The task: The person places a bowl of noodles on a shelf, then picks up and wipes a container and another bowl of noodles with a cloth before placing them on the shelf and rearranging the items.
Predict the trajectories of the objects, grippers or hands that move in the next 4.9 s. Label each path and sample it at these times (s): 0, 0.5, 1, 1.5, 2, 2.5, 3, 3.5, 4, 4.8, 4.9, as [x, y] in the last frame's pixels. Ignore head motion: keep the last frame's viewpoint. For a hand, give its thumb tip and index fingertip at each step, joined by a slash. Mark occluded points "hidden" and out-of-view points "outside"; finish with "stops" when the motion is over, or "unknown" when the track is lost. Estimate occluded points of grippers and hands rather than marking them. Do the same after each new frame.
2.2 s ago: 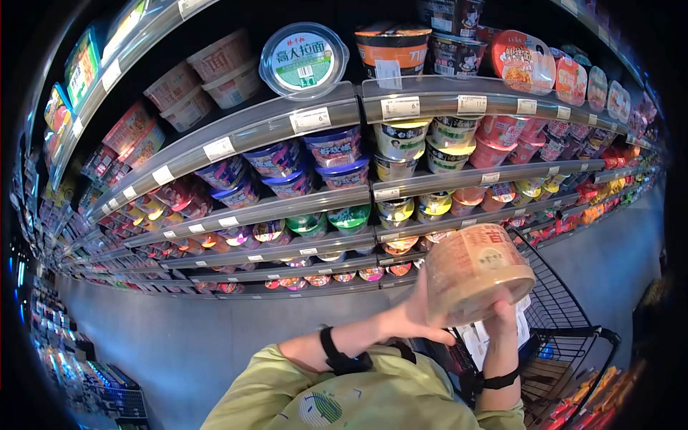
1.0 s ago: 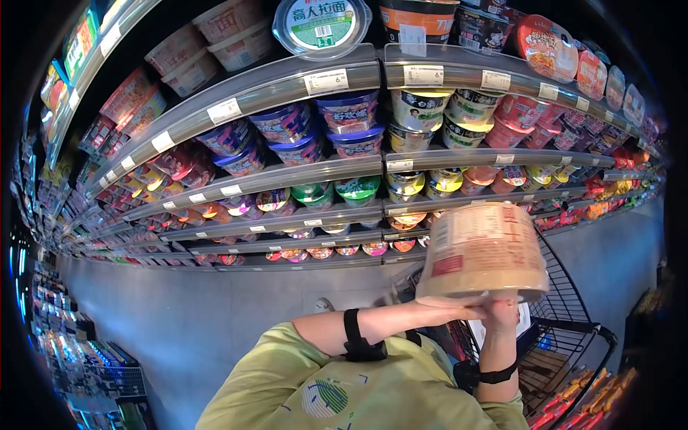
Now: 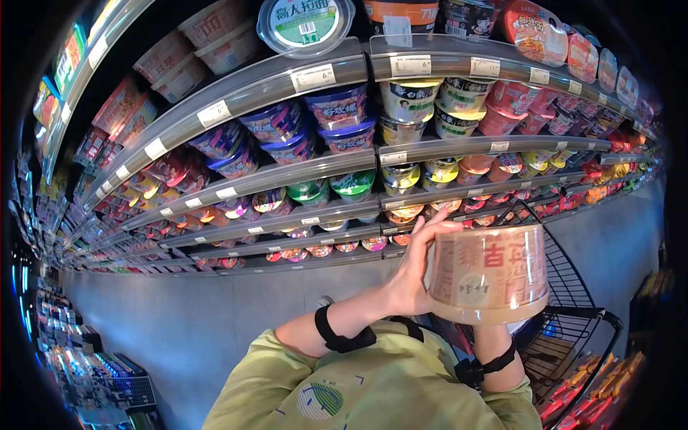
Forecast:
tan noodle bowl with red lettering: [489, 273] [439, 242] [428, 211] [410, 230] [286, 210] [167, 104] [174, 87] [175, 83] [178, 93] stops
white wiping cloth: hidden [473, 229] [464, 285] [491, 273] hidden hidden hidden hidden hidden hidden hidden
left hand: [459, 306]/[447, 222] [438, 230]/[425, 231] [386, 184]/[415, 186] [375, 171]/[402, 186] [222, 211]/[228, 145] [119, 134]/[110, 114] [132, 112]/[130, 97] [134, 107]/[131, 94] [131, 105]/[128, 92] [123, 89]/[135, 85] [121, 79]/[145, 73]
right hand: [503, 260]/[477, 246] [455, 273]/[459, 237] [485, 306]/[476, 293] [486, 280]/[500, 246] [263, 224]/[273, 148] [139, 101]/[153, 76] [142, 86]/[156, 81] [144, 84]/[158, 71] [145, 92]/[161, 80] [189, 45]/[211, 28] [225, 33]/[245, 6]

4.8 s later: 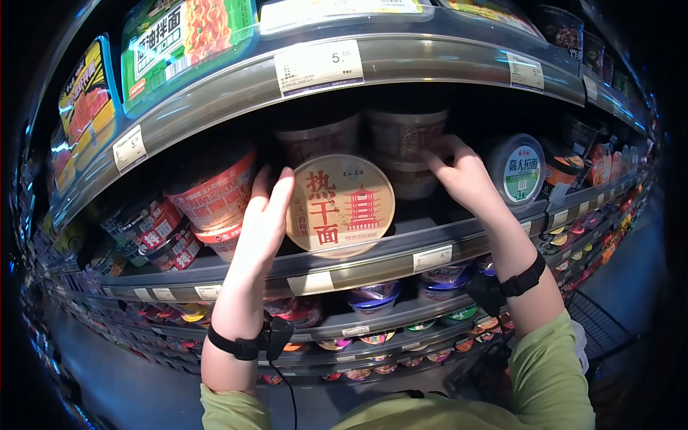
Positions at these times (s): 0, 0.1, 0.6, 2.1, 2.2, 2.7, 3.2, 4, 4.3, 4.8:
tan noodle bowl with red lettering: [339, 205] [337, 206] [337, 206] [323, 208] [328, 206] [337, 205] [344, 204] [347, 201] [322, 204] [333, 203]
tan noodle bowl with red lettering: [406, 133] [406, 133] [406, 133] [406, 133] [406, 133] [406, 133] [406, 133] [407, 132] [416, 127] [448, 157]
left hand: [286, 172]/[272, 168] [272, 148]/[295, 158] [283, 138]/[314, 155] [300, 201]/[283, 178] [310, 198]/[289, 173] [293, 206]/[291, 194] [292, 202]/[291, 187] [399, 244]/[422, 218] [399, 231]/[411, 197] [401, 220]/[407, 197]
right hand: [421, 157]/[431, 143] [435, 155]/[456, 130] [434, 152]/[434, 140] [367, 188]/[367, 168] [371, 189]/[372, 170] [380, 184]/[372, 151] [386, 193]/[382, 152] [432, 101]/[427, 110] [456, 113]/[449, 106] [498, 164]/[492, 132]

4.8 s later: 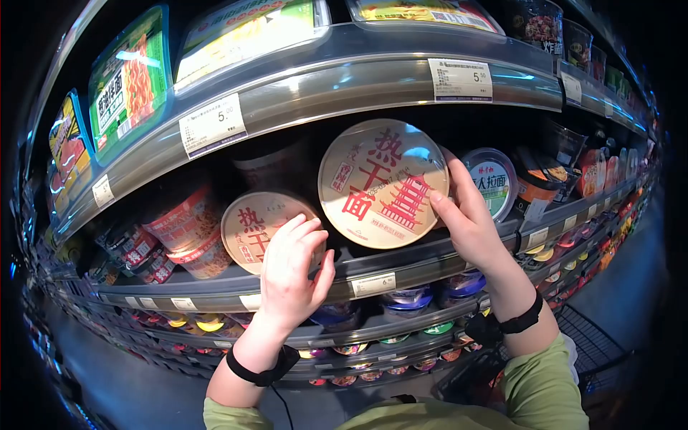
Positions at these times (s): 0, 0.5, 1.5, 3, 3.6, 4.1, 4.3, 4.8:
tan noodle bowl with red lettering: [384, 184] [380, 195] [373, 217] stops
orange Banmian noodle bowl: [181, 219] [181, 219] [181, 219] [181, 219] [181, 219] [181, 219] [181, 219] [178, 205]
orange Banmian noodle bowl: [202, 257] [202, 257] [202, 257] [202, 257] [202, 257] [202, 257] [197, 260] [209, 243]
left hand: [324, 253]/[323, 232] [307, 252]/[314, 219] [275, 247]/[255, 215] [257, 345]/[252, 338] [185, 325]/[165, 302] [167, 274]/[159, 260] [165, 266]/[157, 258] [176, 252]/[172, 245]
right hand: [435, 192]/[433, 153] [433, 186]/[424, 149] [431, 198]/[424, 154] [418, 301]/[408, 298] [350, 352]/[341, 347] [174, 303]/[157, 271] [151, 247]/[176, 209] [176, 191]/[182, 192]

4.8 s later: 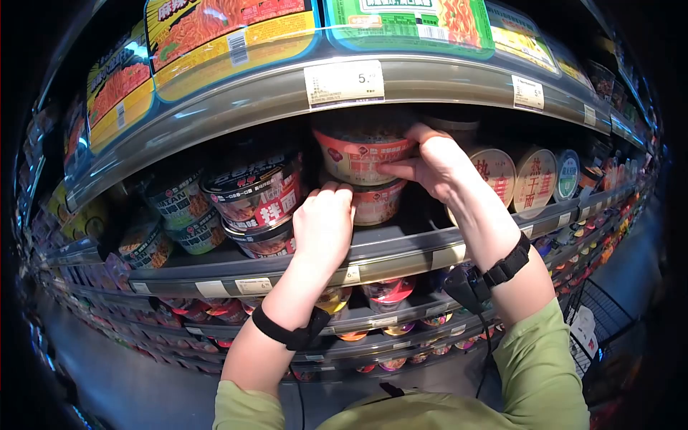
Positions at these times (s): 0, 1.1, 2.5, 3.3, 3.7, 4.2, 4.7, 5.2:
orange Banmian noodle bowl: [365, 148] [371, 180] [368, 197] stops
black wonton noodle bowl: [255, 195] [255, 195] [255, 195] [255, 195] [255, 195] [239, 187] [243, 176] [241, 197]
black wonton noodle bowl: [263, 239] [263, 239] [263, 239] [263, 239] [263, 239] [264, 226] [261, 217] hidden
left hand: [350, 206]/[346, 197] [339, 217]/[311, 187] [326, 226]/[302, 195] [327, 230]/[306, 195] [253, 247]/[240, 230] [239, 228]/[230, 215] [237, 221]/[227, 204] [203, 230]/[202, 210]
right hand: [404, 128]/[387, 133] [417, 191]/[425, 148] [445, 203]/[444, 171] [423, 207]/[423, 173] [325, 244]/[308, 200] [253, 200]/[242, 163] [254, 183]/[250, 155] [269, 257]/[246, 217]

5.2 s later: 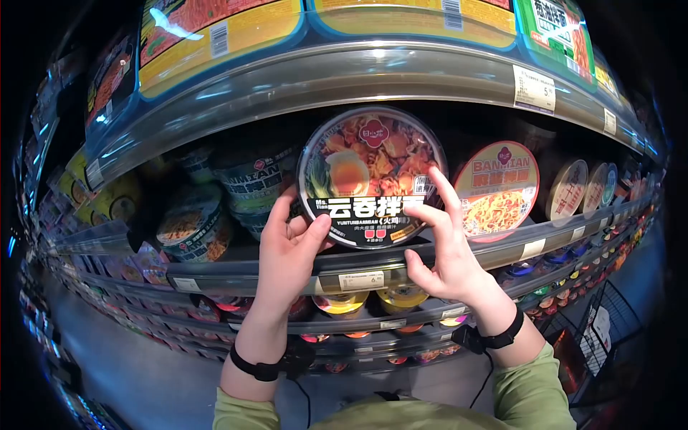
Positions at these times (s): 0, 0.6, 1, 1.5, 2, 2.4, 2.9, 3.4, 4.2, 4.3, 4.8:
black wonton noodle bowl: [372, 177] [375, 192] [379, 196] [376, 197] [383, 194] [375, 188] [370, 204] [292, 266] [297, 266] [299, 268] [296, 263]
black wonton noodle bowl: hidden hidden hidden hidden hidden hidden hidden [363, 180] [377, 176] [383, 179] [375, 171]
left hand: [325, 215]/[311, 189] [333, 232]/[319, 207] [341, 240]/[313, 205] [347, 251]/[312, 204] [346, 238]/[320, 197] [342, 229]/[313, 190] [330, 249]/[290, 203] [250, 304]/[231, 261] [255, 301]/[236, 259] [256, 302]/[237, 259] [255, 295]/[235, 256]
right hand: [412, 249]/[412, 201] [415, 241]/[446, 168] [416, 247]/[455, 168] [413, 247]/[454, 171] [423, 217]/[451, 180] [416, 210]/[444, 173] [415, 235]/[450, 185] [391, 199]/[391, 178] [382, 240]/[392, 235] [385, 248]/[389, 240] [371, 230]/[373, 215]

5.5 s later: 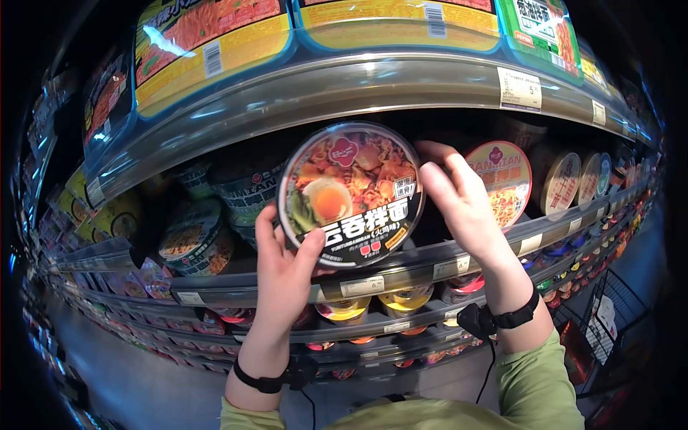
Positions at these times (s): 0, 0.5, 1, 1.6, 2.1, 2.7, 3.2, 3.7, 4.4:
orange Banmian noodle bowl: [496, 186] [496, 186] [491, 189] [487, 189] [489, 190] [481, 195] stops
black wonton noodle bowl: [350, 195] [370, 205] [374, 203] [386, 202] [389, 202] [382, 203] stops
green Banmian noodle bowl: [247, 189] [247, 189] [247, 189] [247, 189] [247, 189] [247, 189] [236, 190] [225, 191] [259, 215]
left hand: [315, 230]/[287, 202] [344, 238]/[317, 213] [348, 227]/[326, 195] [360, 225]/[337, 191] [363, 226]/[340, 190] [322, 244]/[308, 214] [265, 247]/[259, 232] [259, 247]/[258, 240] [240, 250]/[209, 200]
right hand: [424, 165]/[418, 151] [411, 209]/[425, 155] [502, 187]/[528, 141] [497, 194]/[524, 146] [498, 194]/[526, 145] [460, 210]/[470, 157] [260, 201]/[250, 160] [257, 217]/[249, 204] [291, 279]/[285, 254]

